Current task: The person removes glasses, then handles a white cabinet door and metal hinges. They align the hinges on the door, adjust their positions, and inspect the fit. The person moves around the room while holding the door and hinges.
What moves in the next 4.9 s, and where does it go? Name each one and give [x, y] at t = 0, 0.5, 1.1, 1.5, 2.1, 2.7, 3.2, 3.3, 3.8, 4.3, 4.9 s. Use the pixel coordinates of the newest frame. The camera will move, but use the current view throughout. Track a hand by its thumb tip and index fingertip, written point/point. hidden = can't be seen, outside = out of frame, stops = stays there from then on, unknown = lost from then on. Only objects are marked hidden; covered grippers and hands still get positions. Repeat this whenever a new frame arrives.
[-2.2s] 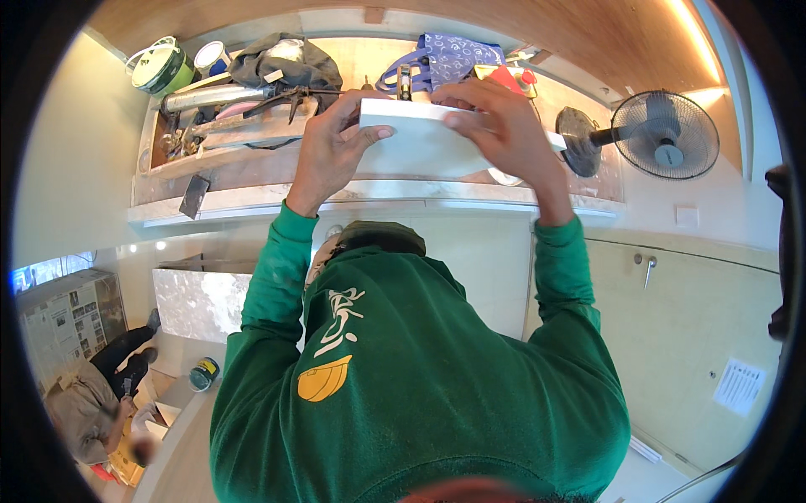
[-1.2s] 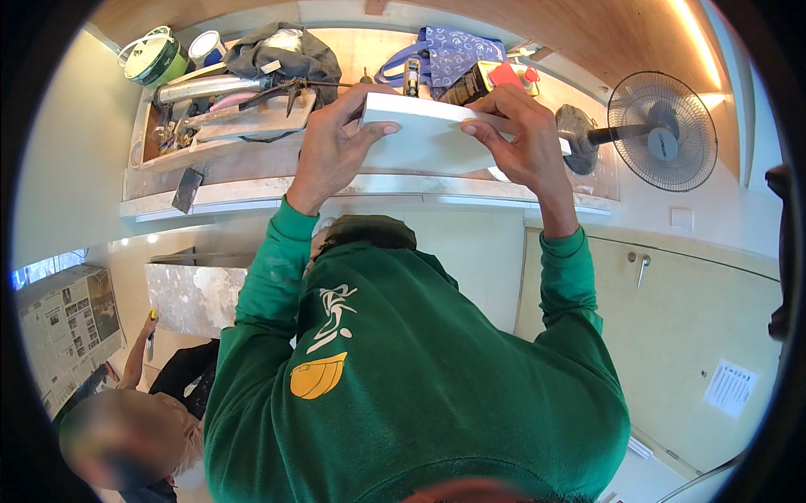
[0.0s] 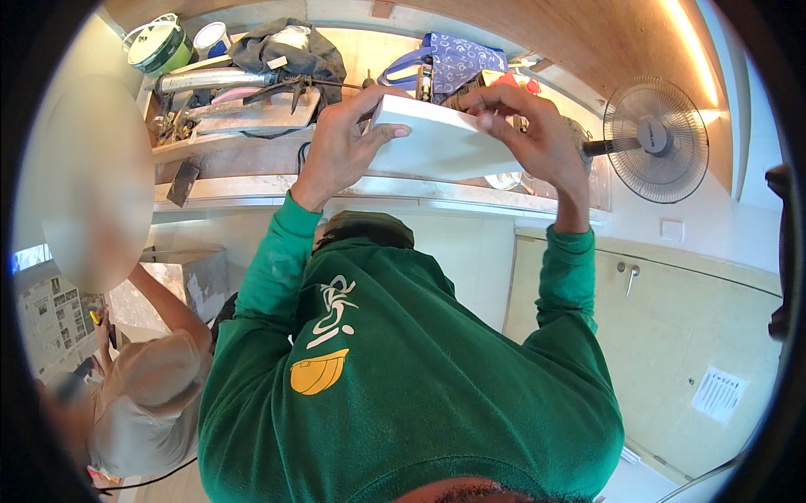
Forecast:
white cabinet door with hinges: [443, 141] [439, 155] [434, 158] [435, 154] [434, 160] [430, 170] [413, 169] [411, 171] [424, 162] [425, 164] [438, 151]
left hand: [405, 131]/[404, 104] [413, 129]/[410, 104] [416, 121]/[413, 83] [416, 122]/[406, 95] [410, 124]/[406, 100] [401, 135]/[399, 106] [311, 187]/[217, 160] [218, 351]/[128, 381] outside outside [404, 134]/[371, 95]
right hand: [465, 117]/[467, 105] [419, 112]/[466, 105] [418, 99]/[450, 88] [431, 107]/[425, 93] [400, 108]/[403, 89] [382, 102]/[403, 92] [382, 117]/[384, 93] [383, 116]/[383, 93] [395, 102]/[393, 87] [394, 102]/[389, 86] [463, 137]/[460, 107]

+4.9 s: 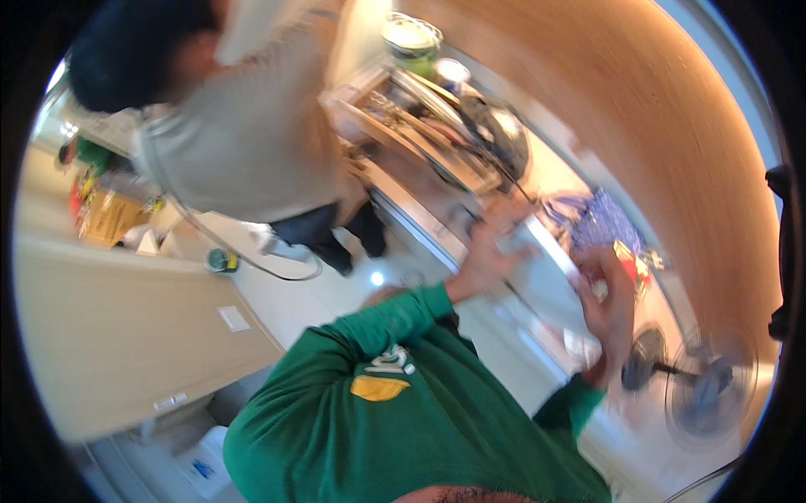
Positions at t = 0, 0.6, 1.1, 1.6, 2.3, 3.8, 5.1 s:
left hand: [537, 252]/[535, 209] [556, 244]/[551, 214] [572, 258]/[549, 203] [547, 221]/[549, 209] [554, 258]/[552, 224] [553, 264]/[553, 226] [549, 270]/[550, 221]
right hand: [572, 281]/[584, 258] [568, 284]/[581, 268] [568, 286]/[581, 269] [570, 284]/[579, 265] [554, 257]/[584, 271] [549, 248]/[577, 259] [536, 244]/[534, 230]

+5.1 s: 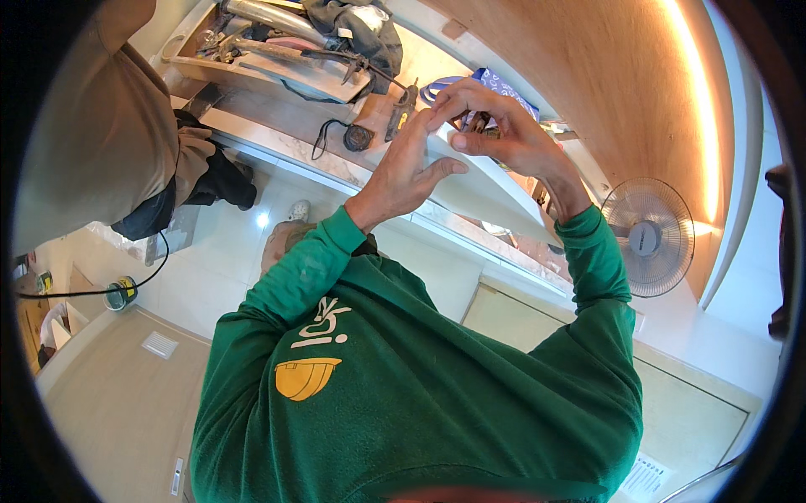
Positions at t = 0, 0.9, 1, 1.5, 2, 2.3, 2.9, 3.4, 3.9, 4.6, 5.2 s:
white cabinet door with hinges: [481, 189] [458, 177] [453, 177] [444, 174] [451, 187] [451, 201] [455, 193] stops
left hand: [465, 168]/[452, 112] [436, 143]/[444, 140] [433, 144]/[443, 141] [418, 117]/[421, 125] [423, 168]/[436, 163] [432, 174]/[417, 177] [428, 164]/[426, 167] [430, 167]/[427, 165] [425, 166]/[422, 167] [427, 166]/[416, 167] [427, 169]/[413, 168]
right hand: [448, 145]/[440, 128] [460, 191]/[481, 167] [460, 191]/[480, 170] [459, 196]/[477, 178] [456, 209]/[477, 189] [455, 224]/[472, 199] [458, 215]/[476, 194] [458, 213]/[477, 193] [456, 211]/[478, 192] [459, 212]/[479, 193] [461, 218]/[477, 195]

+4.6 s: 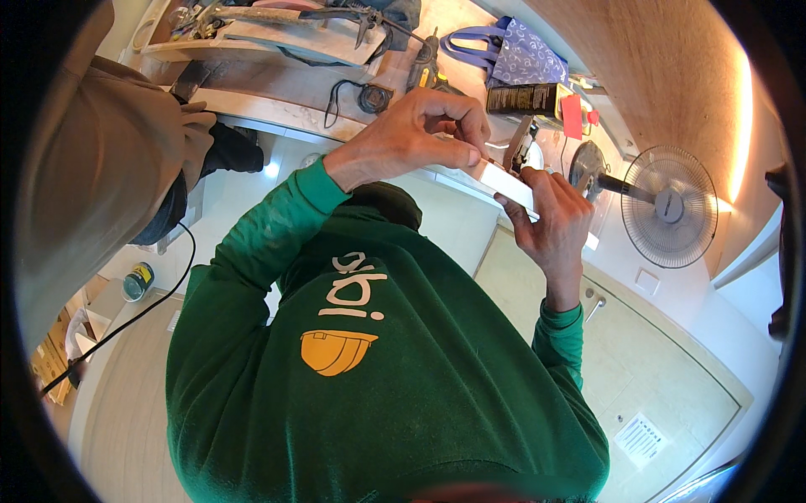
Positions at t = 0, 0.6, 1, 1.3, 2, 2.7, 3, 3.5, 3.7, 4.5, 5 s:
white cabinet door with hinges: [504, 184] [502, 186] [502, 188] [501, 187] [508, 181] [495, 167] [495, 168] [505, 178] [508, 180] [494, 182] [485, 178]
left hand: [475, 164]/[459, 158] [475, 168]/[455, 160] [473, 168]/[459, 163] [472, 174]/[479, 170] [498, 164]/[488, 165] [439, 149]/[449, 133] [444, 149]/[453, 141] [477, 165]/[494, 150] [494, 162]/[492, 156] [477, 152]/[478, 147] [463, 176]/[469, 142]
right hand: [499, 197]/[522, 179] [501, 202]/[520, 181] [495, 200]/[520, 182] [492, 196]/[519, 180] [497, 191]/[522, 174] [498, 188]/[525, 172] [499, 189]/[524, 172] [496, 191]/[521, 172] [493, 190]/[520, 172] [492, 196]/[517, 171] [510, 194]/[536, 195]

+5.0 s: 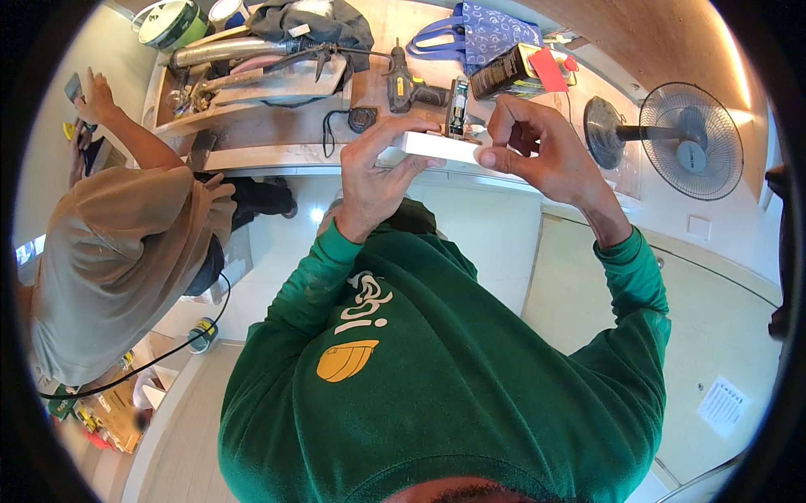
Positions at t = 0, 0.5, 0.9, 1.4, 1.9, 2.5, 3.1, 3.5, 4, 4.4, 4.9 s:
white cabinet door with hinges: [451, 151] [438, 143] [441, 141] [440, 143] [444, 145] [449, 150] [490, 169] [496, 172] [484, 175] [496, 167] [491, 184]
left hand: [435, 158]/[427, 124] [447, 155]/[438, 122] [448, 154]/[440, 119] [447, 156]/[439, 122] [449, 159]/[441, 124] [444, 161]/[437, 130] [439, 180]/[437, 148] [425, 180]/[428, 156] [424, 193]/[425, 169] [428, 201]/[426, 174] [426, 217]/[420, 190]
right hand: [475, 157]/[507, 151] [444, 143]/[482, 123] [448, 147]/[484, 122] [456, 149]/[484, 126] [450, 150]/[483, 125] [433, 163]/[481, 137] [539, 194]/[553, 171] [612, 200]/[623, 178] [528, 224]/[538, 199] [442, 243]/[429, 208] [487, 249]/[494, 219]

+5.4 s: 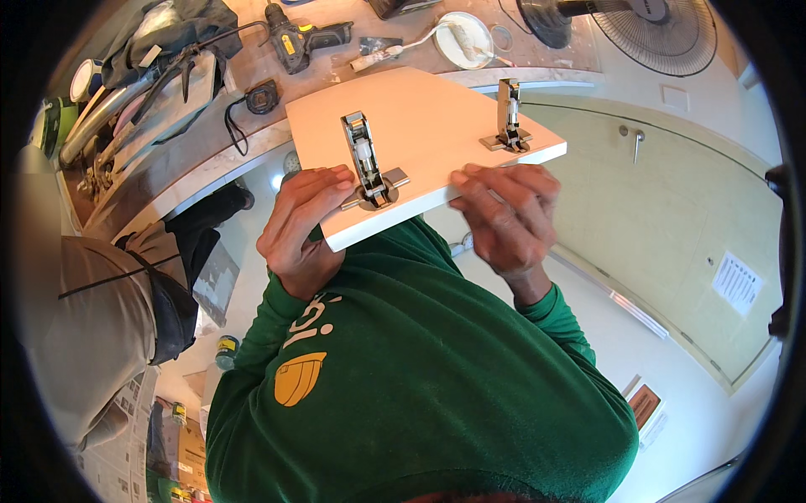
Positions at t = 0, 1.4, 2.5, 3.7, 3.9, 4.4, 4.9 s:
white cabinet door with hinges: [416, 138] [430, 126] [424, 125] [438, 49] [450, 43] [468, 49] [500, 61]
left hand: [364, 200]/[343, 179] [350, 190]/[334, 172] [341, 184]/[327, 161] [385, 41]/outside [482, 17]/outside [512, 11]/outside [507, 43]/[507, 16]
right hand: [450, 203]/[453, 181] [421, 210]/[402, 190] [495, 155]/[513, 138] [492, 25]/outside [484, 19]/outside [482, 19]/outside [517, 33]/[490, 25]

